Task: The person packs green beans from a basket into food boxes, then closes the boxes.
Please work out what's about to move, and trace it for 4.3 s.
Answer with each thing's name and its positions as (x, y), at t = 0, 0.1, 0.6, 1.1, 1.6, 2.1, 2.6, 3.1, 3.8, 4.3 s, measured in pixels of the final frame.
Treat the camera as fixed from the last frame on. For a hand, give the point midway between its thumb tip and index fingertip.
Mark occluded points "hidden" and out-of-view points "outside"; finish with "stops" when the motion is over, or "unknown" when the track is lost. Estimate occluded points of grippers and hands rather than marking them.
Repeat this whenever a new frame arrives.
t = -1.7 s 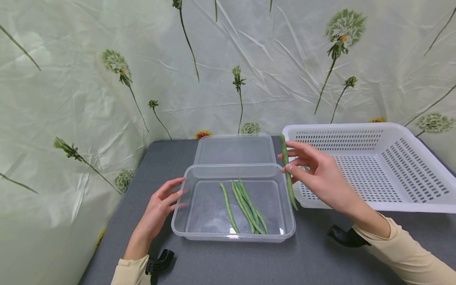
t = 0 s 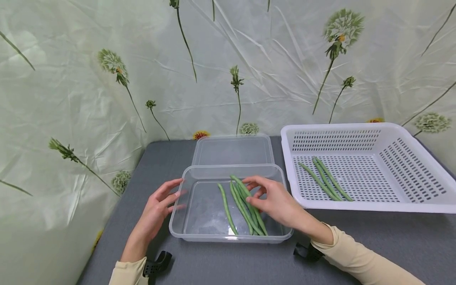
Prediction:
right hand: (242, 193) (242, 193) (242, 193) (242, 194) (243, 193) (244, 195) (246, 195) (278, 189) (318, 154) (324, 159)

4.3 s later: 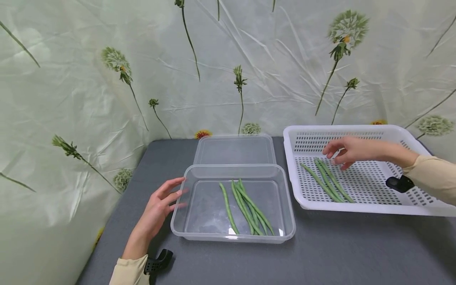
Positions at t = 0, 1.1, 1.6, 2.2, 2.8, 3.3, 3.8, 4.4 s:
green bean: (334, 180) (335, 179) (333, 168) (331, 149) (325, 149) (302, 164) (274, 180) (259, 204)
right hand: (327, 161) (325, 173) (325, 160) (325, 141) (319, 138) (297, 157) (268, 176) (250, 197)

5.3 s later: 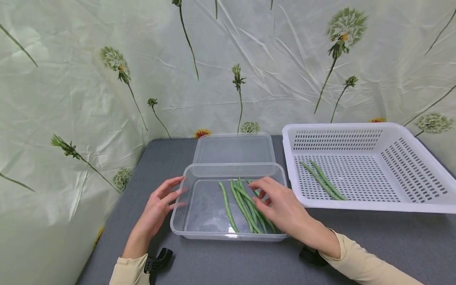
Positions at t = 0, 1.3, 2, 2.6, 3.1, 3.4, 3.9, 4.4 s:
green bean: (320, 180) (320, 180) (320, 180) (320, 180) (320, 181) (326, 183) (322, 178) (324, 166)
right hand: (250, 194) (311, 160) (309, 164) (311, 170) (307, 173) (308, 174) (310, 167) (314, 149)

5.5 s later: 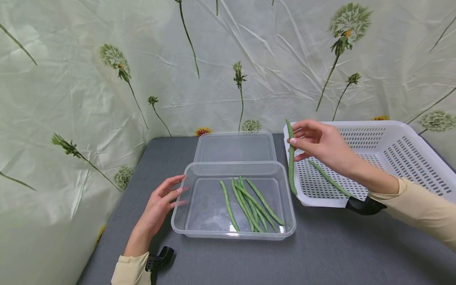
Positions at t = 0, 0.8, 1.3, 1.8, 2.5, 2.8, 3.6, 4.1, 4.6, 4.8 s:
green bean: (291, 158) (267, 193) (260, 200) stops
green bean: (331, 180) (331, 180) (331, 180) (331, 180) (331, 180) (331, 180) (331, 180) (331, 174) (326, 164) (325, 160)
right hand: (290, 139) (254, 177) (259, 176) (282, 151) (314, 158) (321, 164) (319, 175) (319, 171) (315, 158) (313, 151)

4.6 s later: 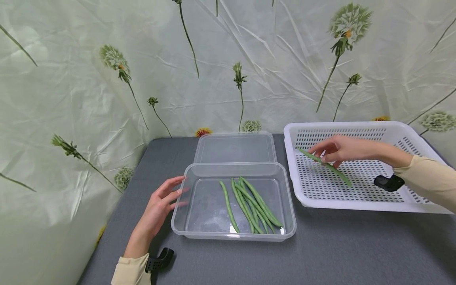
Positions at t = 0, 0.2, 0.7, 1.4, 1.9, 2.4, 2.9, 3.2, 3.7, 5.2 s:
green bean: (326, 165) (326, 161) (303, 157) (266, 187) (262, 204) stops
left hand: (180, 184) (180, 184) (180, 185) (180, 185) (180, 185) (180, 184) (177, 180) (173, 168) (176, 158) (185, 154)
right hand: (315, 159) (313, 152) (294, 148) (255, 180) (254, 187) (257, 185) (260, 144) (251, 124) (254, 116) (261, 119)

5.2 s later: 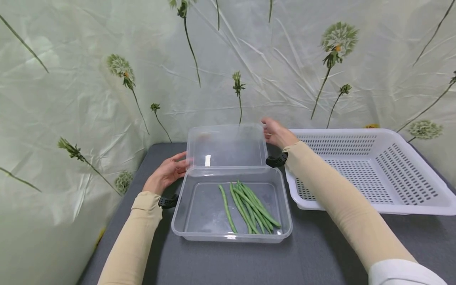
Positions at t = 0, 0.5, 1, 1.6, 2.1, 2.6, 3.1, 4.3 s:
clear plastic lid: (227, 148) (222, 138) (222, 129) (230, 120) (233, 113) (237, 158) (235, 180) (237, 198)
left hand: (185, 157) (179, 151) (177, 141) (179, 134) (176, 136) (175, 152) (177, 166) (182, 183)
right hand: (258, 124) (257, 117) (257, 107) (266, 105) (283, 110) (286, 142) (280, 175) (273, 229)

